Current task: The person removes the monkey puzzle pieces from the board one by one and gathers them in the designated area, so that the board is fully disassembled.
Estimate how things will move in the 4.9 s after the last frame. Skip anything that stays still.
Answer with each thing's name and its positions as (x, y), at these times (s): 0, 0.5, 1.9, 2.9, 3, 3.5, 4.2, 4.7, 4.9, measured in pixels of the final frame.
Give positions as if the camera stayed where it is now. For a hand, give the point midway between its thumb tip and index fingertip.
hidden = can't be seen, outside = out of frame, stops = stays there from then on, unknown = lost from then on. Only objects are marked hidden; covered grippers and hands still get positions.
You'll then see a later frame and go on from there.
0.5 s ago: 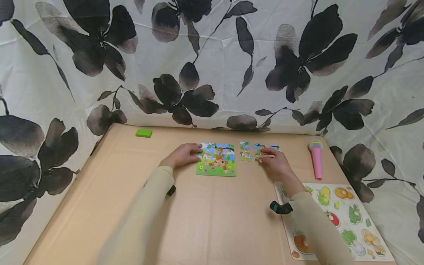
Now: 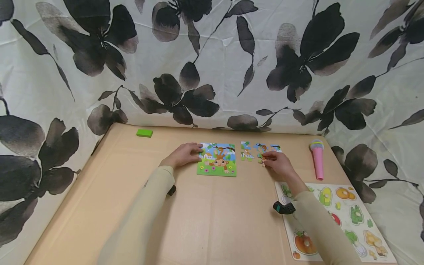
right hand: (263, 159) (262, 160) (246, 154) (225, 158) stops

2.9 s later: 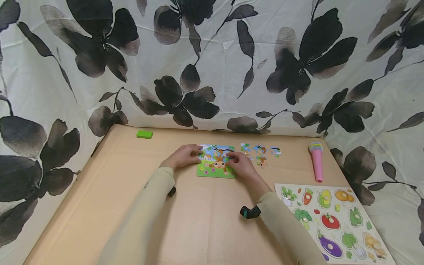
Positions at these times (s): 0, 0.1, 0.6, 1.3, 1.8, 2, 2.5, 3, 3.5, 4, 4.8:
puzzle piece with blue sky and tree: (227, 158) (227, 158) (228, 159) (228, 159) (228, 158) (228, 158) (227, 159) (231, 158) (241, 159) (267, 156) (280, 162)
right hand: (225, 159) (225, 160) (225, 161) (224, 160) (223, 162) (223, 162) (221, 161) (224, 159) (233, 159) (264, 156) (277, 163)

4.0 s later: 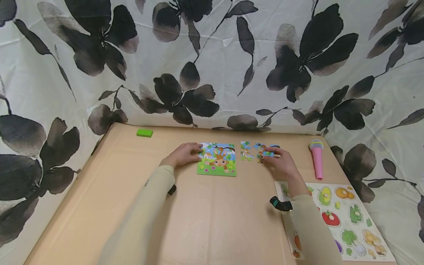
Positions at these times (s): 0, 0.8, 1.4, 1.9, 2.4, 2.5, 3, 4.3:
puzzle piece with blue sky and tree: (268, 154) (280, 160) stops
right hand: (264, 154) (277, 161) (278, 161) (279, 160) (257, 154) (252, 153) (214, 158) (202, 167)

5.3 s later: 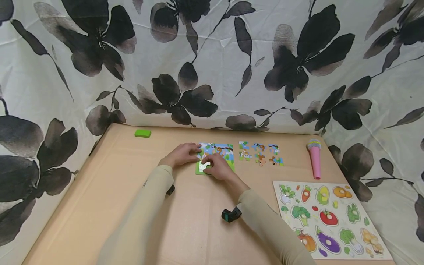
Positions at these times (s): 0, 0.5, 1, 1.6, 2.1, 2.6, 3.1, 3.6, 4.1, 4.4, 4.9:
green corner puzzle piece with yellow and pink flowers: (205, 163) (206, 162) (213, 158) (234, 159) (246, 168) stops
right hand: (201, 168) (204, 163) (210, 158) (231, 159) (244, 167) (244, 168) (244, 169) (242, 165) (220, 159) (218, 162) (217, 164)

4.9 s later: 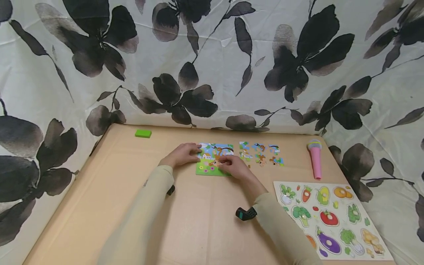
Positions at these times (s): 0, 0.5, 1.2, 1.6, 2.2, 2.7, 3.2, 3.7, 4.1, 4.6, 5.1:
green edge puzzle piece with monkey chin: (215, 167) (215, 167) (215, 167) (216, 167) (216, 166) (217, 166) (218, 166) (231, 163) (253, 165) (263, 172) (262, 172)
right hand: (217, 164) (215, 167) (214, 169) (215, 168) (214, 167) (215, 170) (215, 167) (229, 161) (251, 166) (263, 172) (262, 171)

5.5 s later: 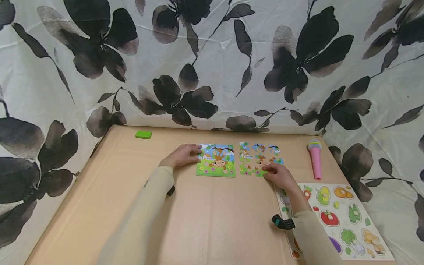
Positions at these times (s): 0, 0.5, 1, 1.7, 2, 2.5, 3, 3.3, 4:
right hand: (262, 173) (259, 168) (233, 161) (223, 167) (222, 168) stops

